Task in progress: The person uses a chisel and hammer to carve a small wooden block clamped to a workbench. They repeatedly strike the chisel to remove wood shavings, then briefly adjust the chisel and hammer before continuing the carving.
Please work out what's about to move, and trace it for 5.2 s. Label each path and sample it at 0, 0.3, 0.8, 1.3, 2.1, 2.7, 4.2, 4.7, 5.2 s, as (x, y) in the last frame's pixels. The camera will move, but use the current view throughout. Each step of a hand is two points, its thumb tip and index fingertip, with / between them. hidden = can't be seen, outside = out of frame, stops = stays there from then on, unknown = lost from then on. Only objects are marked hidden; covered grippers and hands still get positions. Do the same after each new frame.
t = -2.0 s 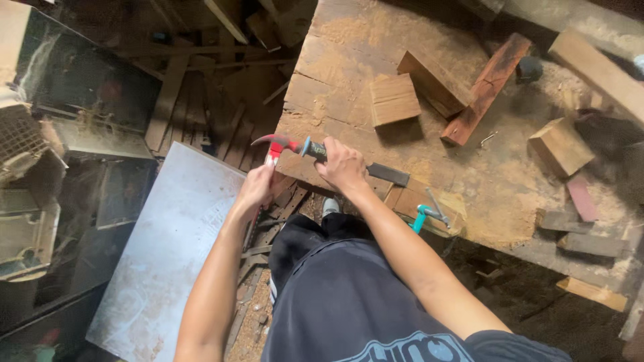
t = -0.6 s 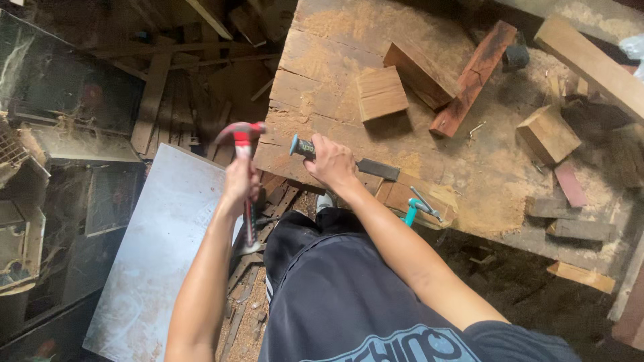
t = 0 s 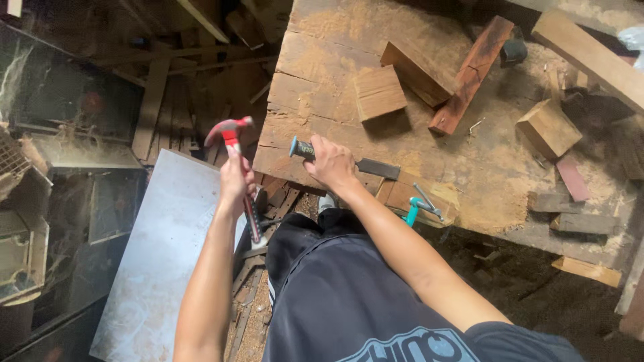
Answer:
red claw hammer: (240, 169) (247, 174) (252, 176) (251, 179) (257, 168) (255, 161) (253, 168) (246, 158) (259, 164)
left hand: (230, 149)/(245, 167) (243, 155)/(254, 173) (255, 156)/(263, 178) (251, 158)/(259, 181) (262, 143)/(265, 165) (257, 139)/(263, 159) (258, 148)/(262, 163) (246, 139)/(256, 157) (261, 144)/(265, 165)
right hand: (307, 162)/(317, 144) (309, 162)/(318, 147) (310, 157)/(318, 143) (319, 143)/(325, 133) (312, 148)/(319, 133) stops

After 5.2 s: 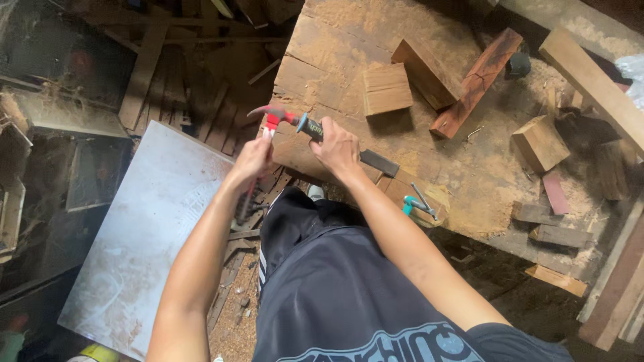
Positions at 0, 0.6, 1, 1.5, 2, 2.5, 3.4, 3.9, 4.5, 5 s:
red claw hammer: (261, 154) (263, 158) (268, 167) (268, 166) (257, 155) (257, 148) (255, 146) (251, 147) (252, 140) (256, 143)
left hand: (264, 134)/(266, 156) (270, 136)/(269, 155) (271, 148)/(275, 165) (261, 164)/(279, 183) (246, 150)/(267, 171) (251, 145)/(260, 169) (249, 141)/(258, 165) (241, 140)/(253, 164) (245, 135)/(256, 160) (253, 136)/(257, 164)

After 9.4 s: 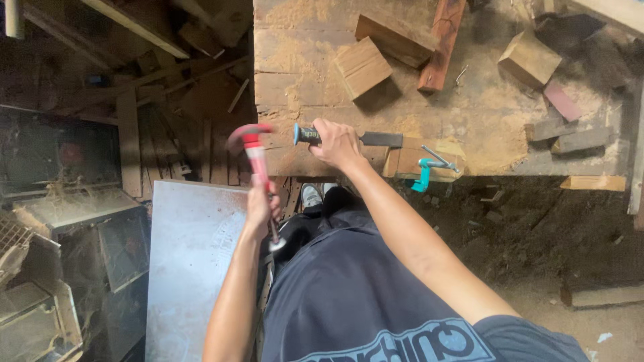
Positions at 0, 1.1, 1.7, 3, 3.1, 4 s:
red claw hammer: (261, 176) (256, 173) (249, 177) (254, 180) (248, 180) (280, 167)
left hand: (256, 178)/(270, 193) (246, 171)/(265, 188) (243, 179)/(263, 195) (254, 180)/(268, 190) (251, 180)/(263, 190) (322, 175)/(299, 157)
right hand: (313, 145)/(319, 131) (313, 143)/(317, 130) (316, 146)/(320, 132) (315, 147)/(318, 131) (315, 147)/(318, 131) (322, 202)/(316, 184)

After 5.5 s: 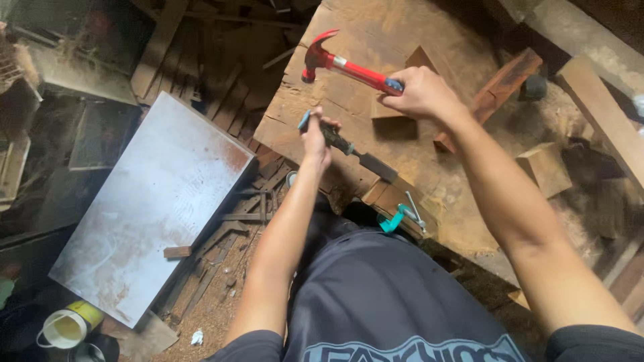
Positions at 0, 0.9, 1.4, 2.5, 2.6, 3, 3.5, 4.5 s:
red claw hammer: (364, 75) (302, 54) (329, 86) (330, 84) (335, 90) (335, 76) (322, 73) (313, 62)
right hand: (379, 101)/(387, 97) (327, 77)/(333, 73) (354, 98)/(358, 92) (356, 101)/(367, 101) (365, 103)/(368, 101) (358, 98)/(371, 93) (357, 80)/(363, 76) (344, 66)/(347, 54)

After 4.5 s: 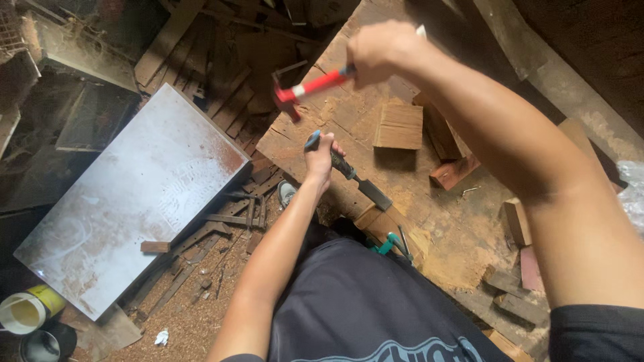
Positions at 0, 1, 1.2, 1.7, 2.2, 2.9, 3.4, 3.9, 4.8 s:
red claw hammer: (332, 79) (316, 76) (314, 92) (333, 103) (311, 112) (309, 131) (323, 137) (340, 144) (329, 134)
chisel with black and blue handle: (349, 173) (352, 172) (355, 167) (364, 168) stops
left hand: (331, 134)/(326, 139) (330, 135)/(326, 141) (329, 131)/(329, 129) (316, 117)/(311, 115) (341, 132)/(331, 124) (343, 123)/(334, 124) (350, 128)/(342, 118) (367, 140)/(358, 129) (306, 123)/(318, 108)
right hand: (362, 89)/(366, 77) (353, 81)/(357, 77) (335, 111)/(347, 118) (345, 140)/(348, 129) (336, 158)/(335, 131) (364, 145)/(376, 119) (372, 112)/(357, 118) (411, 92)/(403, 128) (334, 139)/(351, 137)

